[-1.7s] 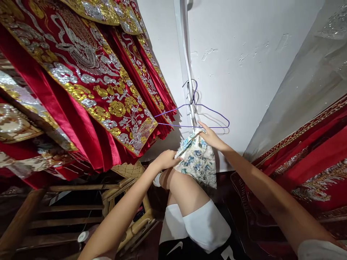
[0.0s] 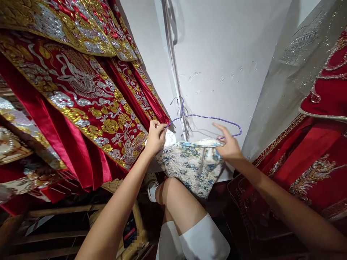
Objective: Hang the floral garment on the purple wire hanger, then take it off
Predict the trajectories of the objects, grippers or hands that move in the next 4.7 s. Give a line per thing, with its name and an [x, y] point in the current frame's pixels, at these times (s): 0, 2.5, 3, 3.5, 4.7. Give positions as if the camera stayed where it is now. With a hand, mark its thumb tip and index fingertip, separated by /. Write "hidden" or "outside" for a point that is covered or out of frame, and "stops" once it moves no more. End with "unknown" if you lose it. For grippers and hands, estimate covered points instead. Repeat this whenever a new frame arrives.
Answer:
white floral garment: [191, 165] [178, 164] [184, 155] [186, 162] [192, 155]
purple wire hanger: [196, 127] hidden hidden [182, 133] [182, 133]
right hand: [216, 148]/[213, 126] [208, 189]/[196, 191] [203, 186]/[192, 190] [197, 185]/[203, 191] [192, 189]/[194, 197]

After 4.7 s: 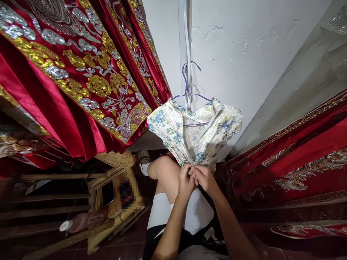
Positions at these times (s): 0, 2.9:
white floral garment: [194, 135] [194, 163]
right hand: [191, 167]/[191, 175] [202, 144]/[199, 143]

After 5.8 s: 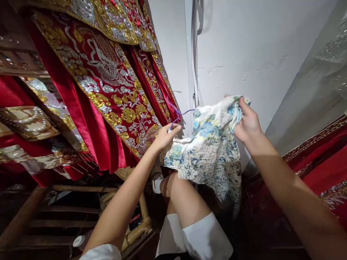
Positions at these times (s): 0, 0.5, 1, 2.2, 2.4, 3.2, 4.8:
white floral garment: [210, 148] [174, 203] [205, 152] [194, 156] [196, 150] [207, 151] [219, 186]
purple wire hanger: [196, 119] [159, 172] [217, 118] [209, 122] stops
left hand: [179, 127]/[179, 129] [169, 131]/[179, 141] [175, 146]/[181, 144] [188, 177]/[180, 171] [194, 182]/[183, 175] [208, 183]/[209, 184] [229, 190]/[233, 190]
right hand: [240, 97]/[223, 103] [192, 161]/[187, 136] [224, 135]/[235, 115] [206, 174]/[209, 187] [203, 176]/[204, 186] [207, 121]/[204, 131] [216, 168]/[208, 176]

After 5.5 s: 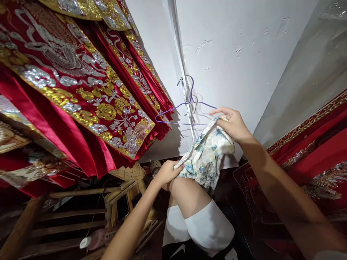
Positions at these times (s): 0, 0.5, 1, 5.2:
white floral garment: [206, 155] [195, 152] [205, 154] [186, 148]
purple wire hanger: [190, 114] [190, 114] [211, 113] [187, 119]
left hand: [185, 166]/[176, 174] [170, 160]/[166, 164] [173, 148]/[173, 149] [191, 179]/[188, 163]
right hand: [211, 124]/[207, 118] [215, 131]/[210, 132] [228, 131]/[228, 134] [202, 169]/[201, 173]

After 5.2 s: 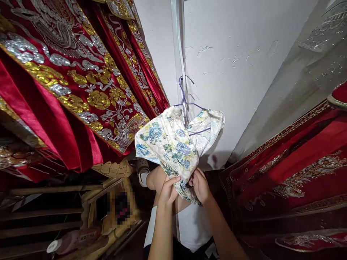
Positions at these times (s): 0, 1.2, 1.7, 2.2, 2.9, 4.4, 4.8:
white floral garment: [179, 147] [189, 140] [186, 140] [187, 135] [191, 147] [189, 149] [198, 174]
left hand: [181, 177]/[179, 162] [179, 167]/[185, 166] [180, 167]/[192, 165] [192, 169]/[192, 168] [199, 175]/[197, 179] [160, 163]/[160, 162] [196, 173]/[196, 180]
right hand: [193, 167]/[191, 171] [194, 169]/[194, 176] [193, 171]/[197, 180] [187, 158]/[188, 165] [192, 112]/[188, 116] [184, 181]/[185, 189] [205, 161]/[195, 166]

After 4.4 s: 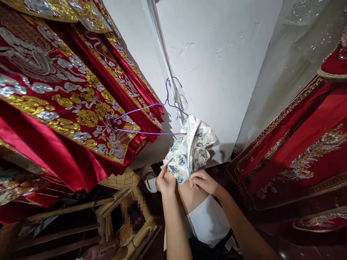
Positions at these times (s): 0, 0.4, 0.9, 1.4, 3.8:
white floral garment: [190, 148] [202, 171] [200, 173] [207, 174] [190, 140]
purple wire hanger: [160, 120] [160, 120] [160, 120] [160, 120] [182, 114]
left hand: [164, 166]/[164, 165] [199, 171]/[201, 178] [186, 169]/[190, 163] unknown
right hand: [190, 181]/[192, 189] [206, 157]/[198, 164] [193, 156]/[193, 156] [211, 159]/[198, 157] [218, 112]/[206, 114]

